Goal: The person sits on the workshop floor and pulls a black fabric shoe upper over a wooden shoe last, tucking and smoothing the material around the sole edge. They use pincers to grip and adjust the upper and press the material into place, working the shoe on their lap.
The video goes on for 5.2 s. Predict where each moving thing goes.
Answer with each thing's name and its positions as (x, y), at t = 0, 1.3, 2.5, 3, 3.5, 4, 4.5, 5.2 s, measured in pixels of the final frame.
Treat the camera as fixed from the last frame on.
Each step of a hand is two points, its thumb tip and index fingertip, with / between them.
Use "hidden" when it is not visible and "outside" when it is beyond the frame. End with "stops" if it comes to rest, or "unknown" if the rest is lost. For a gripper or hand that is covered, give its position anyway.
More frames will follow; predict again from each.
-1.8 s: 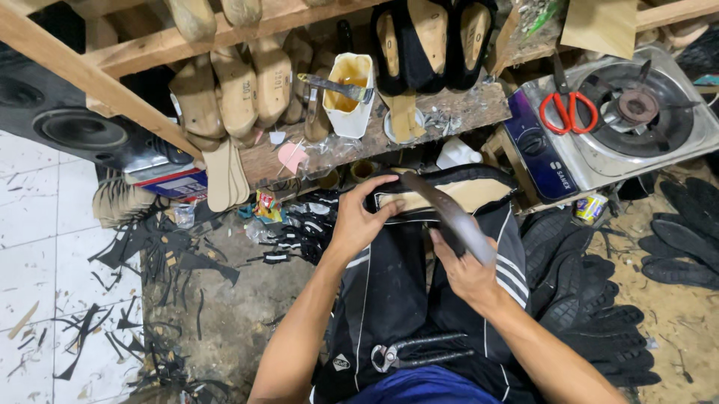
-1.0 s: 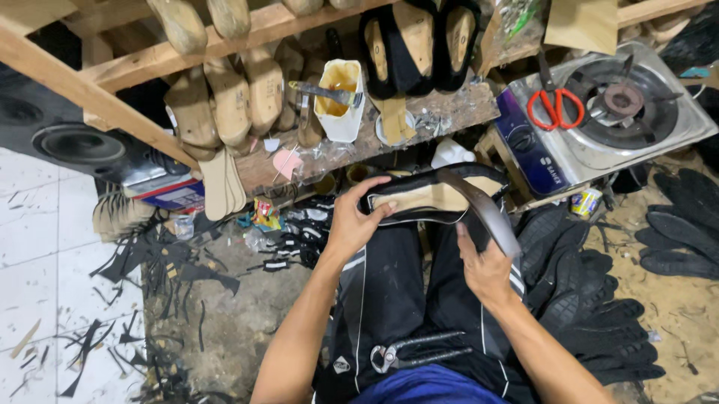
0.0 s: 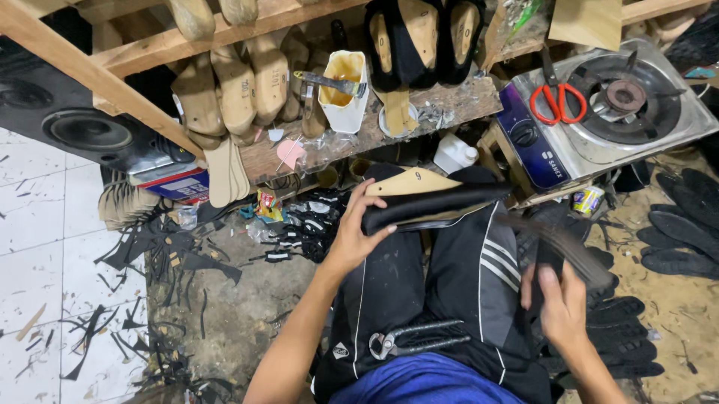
black shoe upper on wooden last: (433, 200) (449, 193) (444, 189) (454, 187) (459, 186) (464, 185) (456, 200) (453, 198)
cobbler's hammer with black handle: (550, 260) (519, 385) stops
metal pincers: (413, 341) (471, 253) (447, 225) (479, 202) (491, 194) (477, 241) (444, 252) (427, 239)
left hand: (393, 228)/(381, 203) (431, 205)/(430, 183) (435, 201)/(434, 175) (439, 202)/(446, 168) (457, 196)/(462, 162) (471, 184)/(467, 161) (415, 240)/(429, 197) (413, 237)/(428, 200)
right hand: (548, 272)/(534, 278) (454, 261)/(459, 260) (439, 234)/(452, 230) (476, 237)/(483, 217) (495, 229)/(500, 213) (487, 262)/(488, 246) (440, 263)/(431, 262) (440, 262)/(448, 251)

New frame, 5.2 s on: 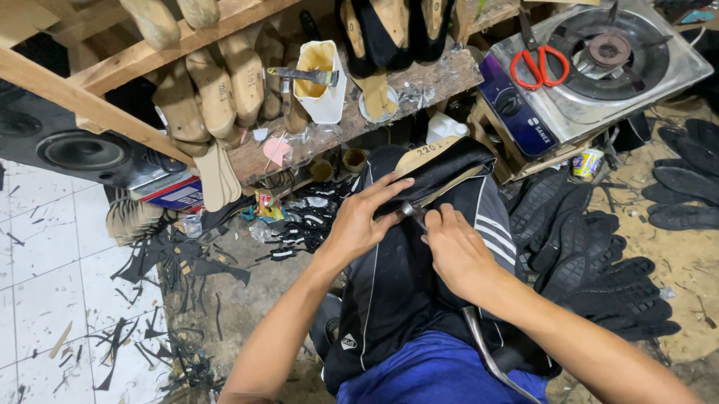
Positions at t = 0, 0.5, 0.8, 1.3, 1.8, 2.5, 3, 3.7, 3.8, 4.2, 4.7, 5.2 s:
black shoe upper on wooden last: (435, 175) (432, 178) (435, 175) (432, 174) (435, 173) (435, 171) (436, 170) (437, 171) (432, 179) (445, 188) (450, 181) (454, 180)
cobbler's hammer with black handle: (508, 357) (508, 357) (508, 357) (508, 357) (508, 357) (508, 357) (508, 357) (508, 357) (508, 357) (563, 325) (443, 220) (454, 225)
metal pincers: (418, 220) (422, 230) (420, 225) (413, 219) (420, 215) (429, 214) (429, 213) (433, 325) stops
left hand: (401, 218)/(410, 180) (393, 219)/(404, 175) (396, 223)/(408, 178) (396, 198)/(400, 170) (405, 197)/(409, 168) (410, 195)/(410, 163) (417, 189)/(416, 157) (427, 193)/(415, 154) (410, 221)/(403, 167) (412, 220)/(407, 185) (415, 222)/(415, 189) (420, 221)/(412, 191)
right hand: (431, 241)/(438, 229) (414, 248)/(417, 246) (417, 248)/(420, 235) (434, 238)/(433, 227) (442, 238)/(441, 226) (435, 235)/(441, 227) (433, 231)/(443, 224) (478, 315)/(474, 290) (525, 349)/(503, 311) (582, 339)/(567, 303) (470, 227)/(473, 216) (454, 243)/(459, 234)

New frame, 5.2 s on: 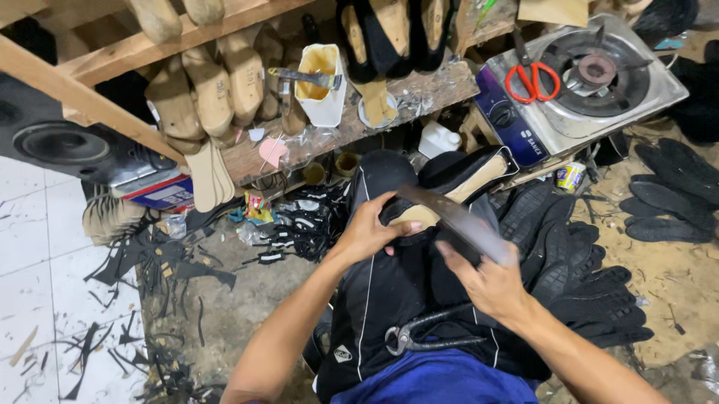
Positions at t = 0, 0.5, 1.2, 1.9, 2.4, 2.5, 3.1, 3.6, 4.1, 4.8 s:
black shoe upper on wooden last: (452, 189) (439, 196) (443, 194) (449, 190) (441, 187) (450, 196) (392, 198) (406, 196) (420, 235) (418, 212)
cobbler's hammer with black handle: (461, 232) (490, 220) (545, 191) (438, 232) (505, 349) (465, 345) stops
left hand: (417, 228)/(409, 198) (412, 226)/(407, 196) (412, 225)/(407, 194) (410, 227)/(408, 192) (385, 214)/(402, 178) (383, 216)/(405, 186) (351, 186)/(416, 179) (363, 182)/(436, 182) (379, 203)/(431, 201) (419, 219)/(397, 160)
right hand: (450, 250)/(455, 241) (474, 232)/(480, 212) (512, 199)/(518, 187) (434, 251)/(442, 244) (510, 286)/(518, 280) (528, 235)/(536, 220) (439, 271)/(438, 234) (474, 259)/(461, 243) (431, 270)/(452, 250) (440, 243)/(461, 214)

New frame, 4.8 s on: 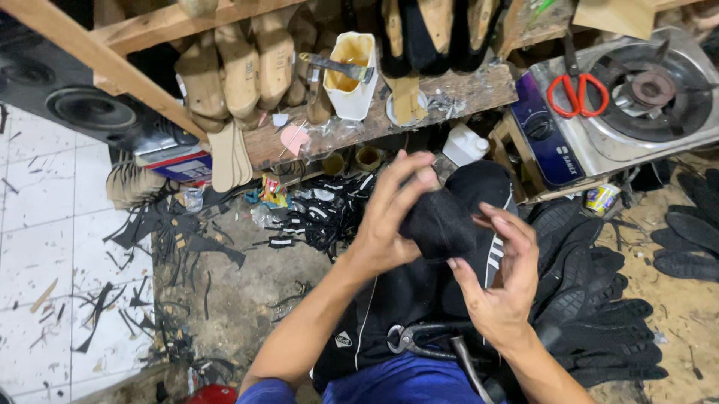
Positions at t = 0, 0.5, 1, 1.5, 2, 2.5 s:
black shoe upper on wooden last: (440, 224) (411, 205) (440, 226) (443, 234) (430, 235) (434, 238)
metal pincers: (427, 340) (413, 334) (482, 303) (490, 306) (512, 182) (474, 97)
left hand: (439, 231)/(426, 169) (411, 178)/(373, 112) (456, 240)/(436, 175) (448, 258)/(445, 198) (438, 231)/(420, 171) (441, 234)/(425, 174)
right hand: (459, 259)/(485, 232) (420, 343)/(425, 329) (474, 299)/(465, 289) (478, 284)/(456, 277) (498, 191)/(513, 187) (484, 112)/(484, 96)

